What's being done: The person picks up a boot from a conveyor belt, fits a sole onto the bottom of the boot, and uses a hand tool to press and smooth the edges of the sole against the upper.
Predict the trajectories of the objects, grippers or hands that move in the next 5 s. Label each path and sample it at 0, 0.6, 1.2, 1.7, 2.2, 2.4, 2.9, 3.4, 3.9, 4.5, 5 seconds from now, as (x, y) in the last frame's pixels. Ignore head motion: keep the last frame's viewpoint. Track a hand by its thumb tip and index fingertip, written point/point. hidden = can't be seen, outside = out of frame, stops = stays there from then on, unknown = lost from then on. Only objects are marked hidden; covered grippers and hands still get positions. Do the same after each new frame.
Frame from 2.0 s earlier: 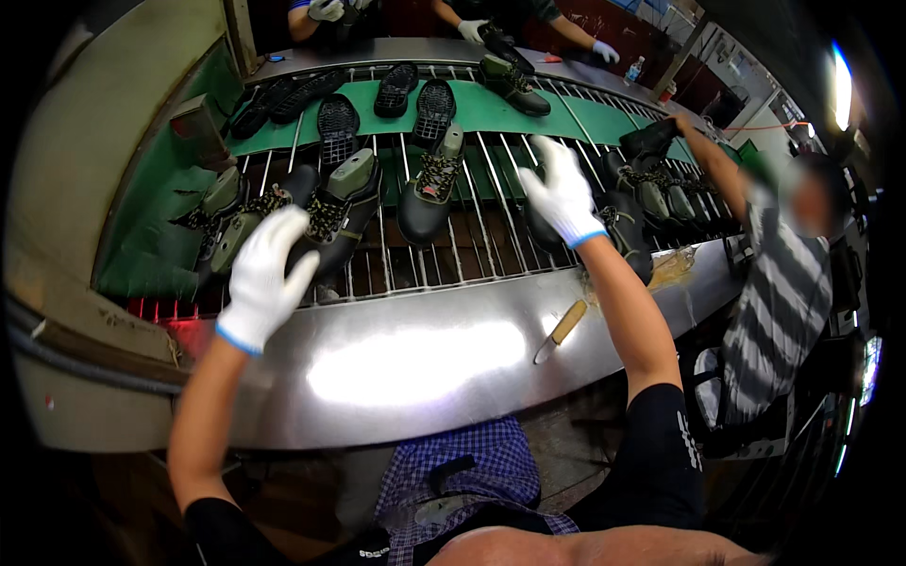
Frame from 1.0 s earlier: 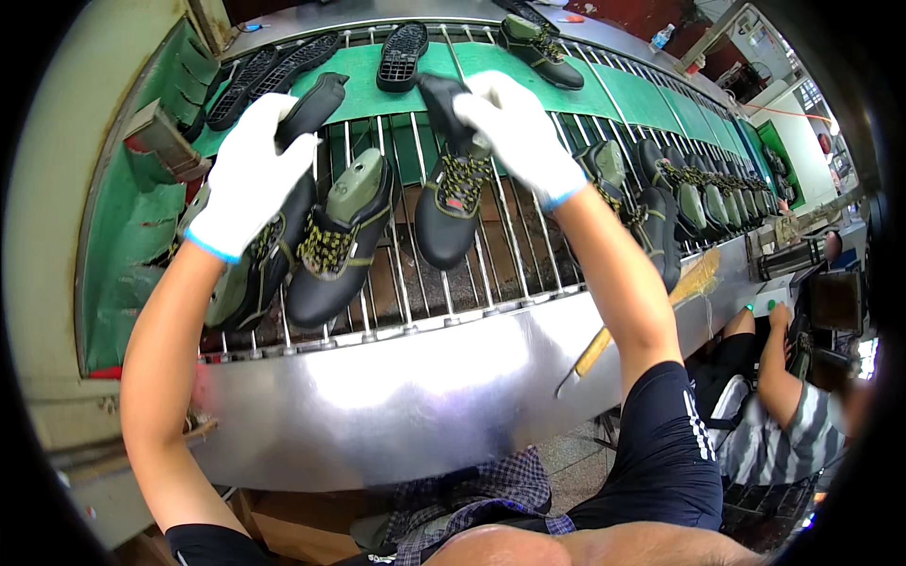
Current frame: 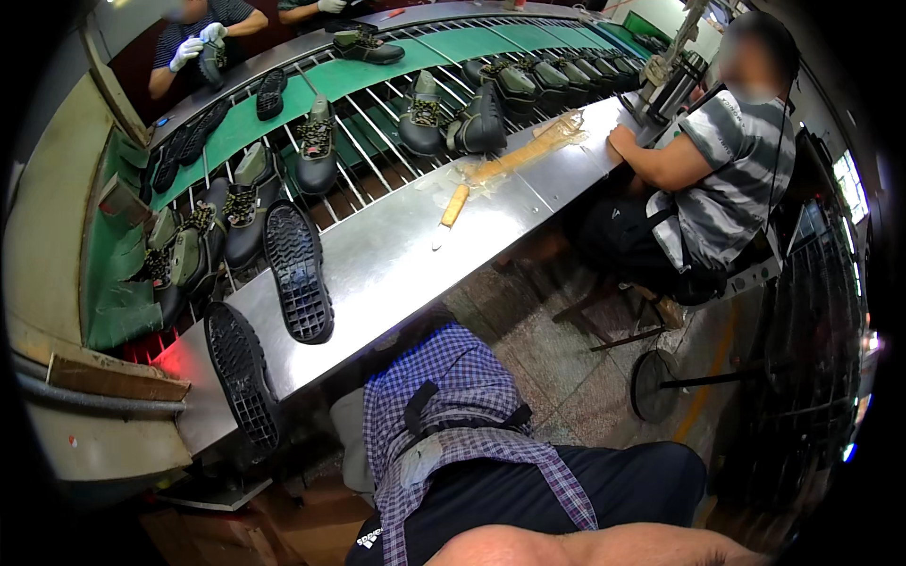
black rubber sole: (297, 272) (297, 272) (297, 272) (297, 272) (297, 272) (297, 272) (297, 272) (297, 272) (297, 272) (310, 272) (347, 279)
black boot with yellow laces: (422, 113) (422, 113) (422, 113) (422, 113) (422, 113) (437, 107) (434, 107) (423, 314) (441, 301) (423, 337) (453, 301)
left hand: (341, 481)/(333, 478) (346, 473)/(342, 469) (354, 475)/(353, 473) (357, 483)/(358, 481) (323, 465)/(324, 461) (331, 456)/(327, 451) (329, 449)/(325, 441) (354, 368)/(312, 276) (463, 421)/(461, 417) (321, 212)/(293, 192) (313, 206)/(329, 190)
right hand: (528, 440)/(531, 442) (533, 433)/(536, 436) (548, 439)/(550, 442) (471, 427)/(459, 428) (409, 154)/(430, 119) (424, 152)/(444, 115) (444, 99)/(443, 108) (548, 251)/(493, 248) (461, 290)/(436, 299) (455, 334)/(423, 342) (442, 304)/(420, 323)

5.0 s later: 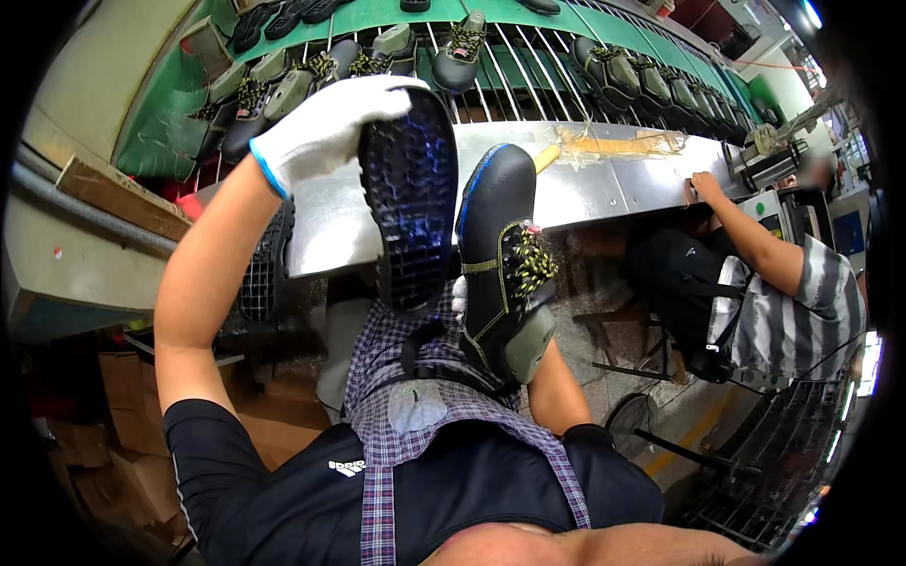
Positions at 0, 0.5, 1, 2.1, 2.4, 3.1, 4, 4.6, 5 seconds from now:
black rubber sole: (411, 195) (391, 272) (382, 274) (426, 245) (441, 251) (438, 252) (451, 272) (406, 297) (425, 287)
black boot with yellow laces: (503, 262) (447, 327) (440, 312) (456, 325) (463, 328) (463, 320) (483, 325) (451, 311) (464, 316)
left hand: (407, 104)/(428, 96) (395, 220)/(419, 224) (388, 218)/(414, 217) (445, 211)/(479, 215) (471, 198)/(509, 218) (471, 191)/(509, 216) (491, 215)/(521, 233) (450, 261)/(457, 233) (409, 363)/(398, 286)
right hand: (490, 260)/(461, 270) (459, 330)/(443, 323) (453, 303)/(431, 302) (468, 326)/(452, 320) (479, 330)/(462, 326) (479, 327)/(464, 325) (495, 325)/(470, 322) (519, 260)/(513, 228) (478, 223)/(469, 169)

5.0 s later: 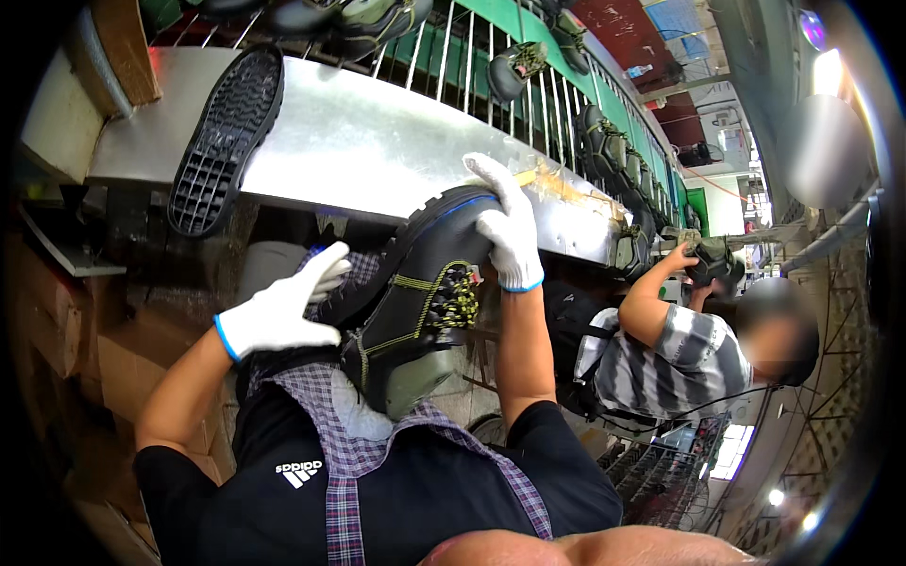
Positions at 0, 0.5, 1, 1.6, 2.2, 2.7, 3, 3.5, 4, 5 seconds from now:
black rubber sole: (385, 262) (387, 243) (438, 246) (415, 221) (398, 231) (398, 240) (396, 252) (395, 249) (400, 251) (425, 106)
black boot with yellow laces: (418, 304) (414, 312) (446, 311) (362, 260) (349, 270) (350, 271) (352, 290) (356, 286) (351, 268) (382, 149)
left hand: (335, 338)/(340, 250) (364, 253)/(405, 210) (404, 342)/(414, 234) (360, 130)/(373, 136) (361, 143)/(366, 160) (365, 160)/(367, 160) (395, 191)/(386, 195) (398, 191)/(392, 197) (361, 145)/(367, 147) (265, 94)/(298, 99)
right hand: (470, 219)/(470, 162) (460, 247)/(445, 196) (485, 249)/(486, 192) (386, 239)/(418, 191) (398, 221)/(407, 192) (388, 269)/(410, 227) (377, 270)/(397, 222) (385, 317)/(410, 254) (409, 244)/(411, 223) (460, 227)/(505, 132)

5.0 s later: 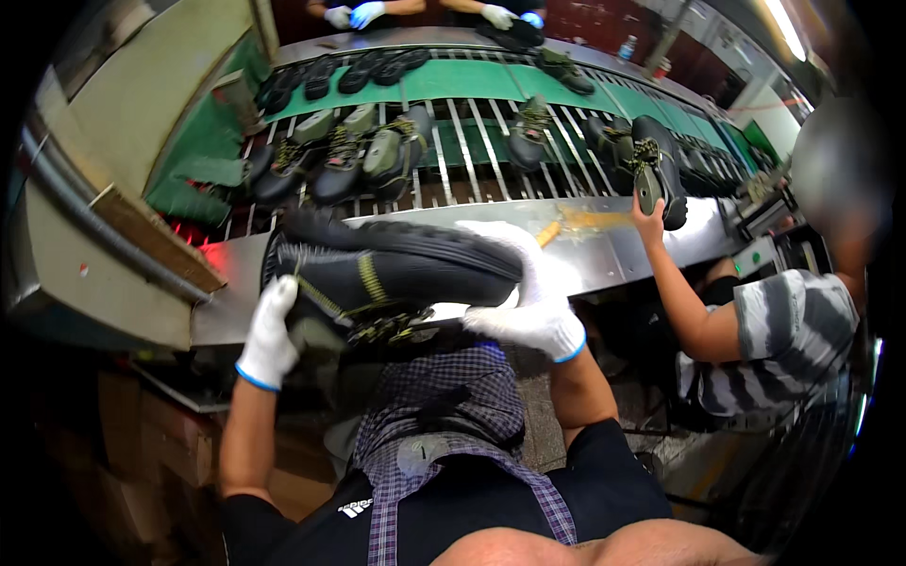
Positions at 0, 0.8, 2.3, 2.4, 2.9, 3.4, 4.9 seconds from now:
black rubber sole: (403, 238) (469, 221) (477, 225) (461, 221) (353, 272) (424, 241) (442, 219)
black boot with yellow laces: (385, 286) (391, 242) (450, 228) (425, 229) (358, 302) (431, 274) (444, 251)
wooden-handled knife tool: (545, 235) (545, 235) (545, 235) (545, 235) (559, 224) (434, 336) (485, 268)
left hand: (291, 275)/(323, 262) (370, 277)/(358, 211) (453, 272)/(405, 210) (428, 248)/(385, 194) (336, 335)/(305, 318) (405, 327)/(359, 283) (434, 308)/(389, 240)
right hand: (461, 327)/(470, 230) (534, 206)/(488, 173) (475, 192)/(461, 186) (457, 181)/(444, 165) (565, 238)/(565, 221) (440, 354)/(428, 352) (474, 253)/(471, 276)

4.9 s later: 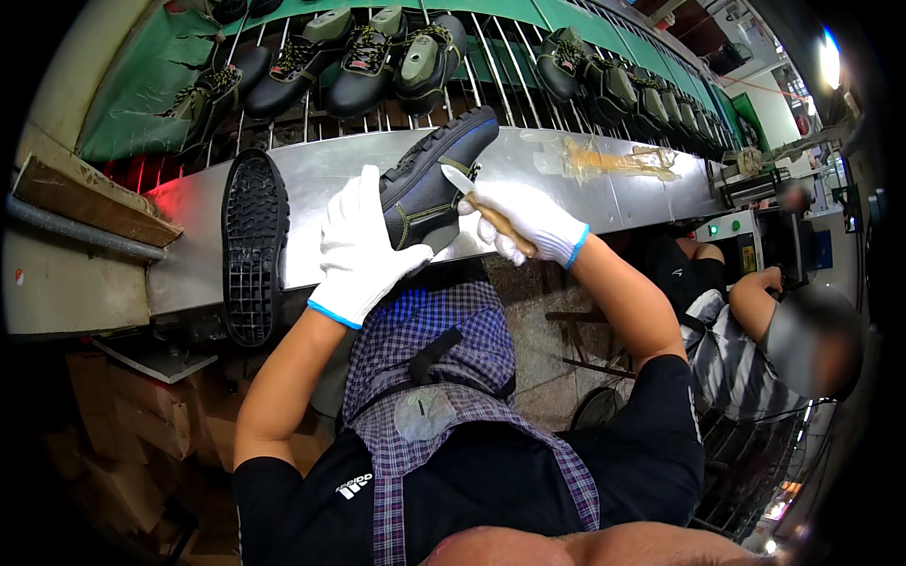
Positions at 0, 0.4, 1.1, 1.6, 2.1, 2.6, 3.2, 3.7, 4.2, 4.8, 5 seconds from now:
black rubber sole: (432, 146) (431, 147) (455, 135) (462, 142) (499, 125) (553, 124) (431, 161) (460, 164) (382, 170) (392, 171) (399, 168)
black boot with yellow laces: (432, 184) (434, 179) (456, 162) (449, 182) (469, 175) (501, 168) (425, 198) (447, 204) (441, 196) (460, 195) (463, 191)
wooden-handled knife tool: (484, 209) (449, 298) (439, 254) (493, 179) (543, 183) (523, 173) (488, 203) (497, 197) (487, 185) (511, 206) (498, 192)
left hand: (417, 250)/(366, 171) (391, 220)/(365, 169) (402, 225)/(388, 143) (404, 232)/(405, 157) (449, 189)/(451, 137) (504, 168)/(510, 100) (374, 211)/(357, 147) (414, 208)/(421, 160) (477, 187)/(465, 124) (473, 210)/(466, 128) (478, 206)/(470, 128)
right hand: (470, 190)/(463, 215) (384, 258)/(402, 282) (404, 210)/(409, 237) (488, 177)/(491, 197) (524, 188)/(533, 181) (510, 186)/(522, 174) (482, 221)/(488, 193) (502, 210)/(498, 182) (481, 195)/(479, 181) (516, 210)/(511, 191) (493, 209)/(495, 182)

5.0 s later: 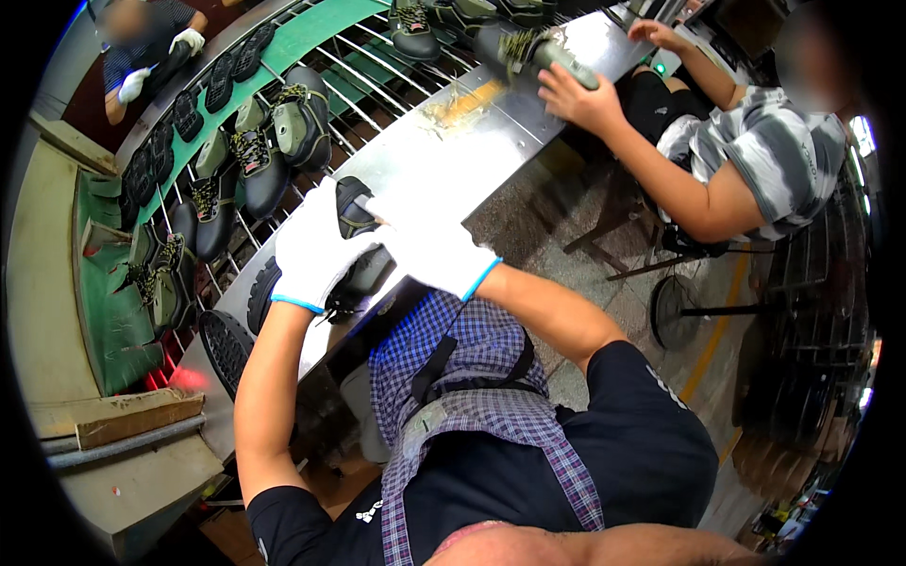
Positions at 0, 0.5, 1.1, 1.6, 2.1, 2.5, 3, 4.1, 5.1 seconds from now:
black rubber sole: (226, 354) (226, 354) (226, 354) (226, 354) (226, 354) (226, 354) (226, 354) (258, 398) (373, 363)
black rubber sole: (266, 283) (259, 269) (302, 227) (374, 169) (310, 47) (310, 47) (310, 47) (310, 47) hidden
black boot with yellow laces: (344, 243) (330, 264) (337, 252) (345, 181) (312, 60) (312, 60) (312, 60) (312, 60) hidden
black boot with yellow laces: (413, 28) (413, 28) (413, 28) (413, 28) (413, 28) (397, 20) (355, 108) (448, 327) (440, 358)
wooden-handled knife tool: (382, 214) (425, 205) (455, 182) (479, 165) stops
left hand: (378, 236)/(327, 179) (382, 252)/(351, 185) (354, 348)/(318, 326) (334, 329)/(303, 298) (330, 330)/(303, 312) (333, 331)/(309, 315) (331, 309)/(288, 277) (215, 339)/(210, 336) (340, 305)/(355, 291)
right hand: (389, 231)/(378, 204) (430, 229)/(420, 204) (355, 191)/(346, 185) (394, 177)/(377, 166) (438, 56)/(442, 21) (431, 34)/(444, 36) (519, 104)/(483, 116) (478, 307)/(455, 319) (471, 330)/(443, 346)

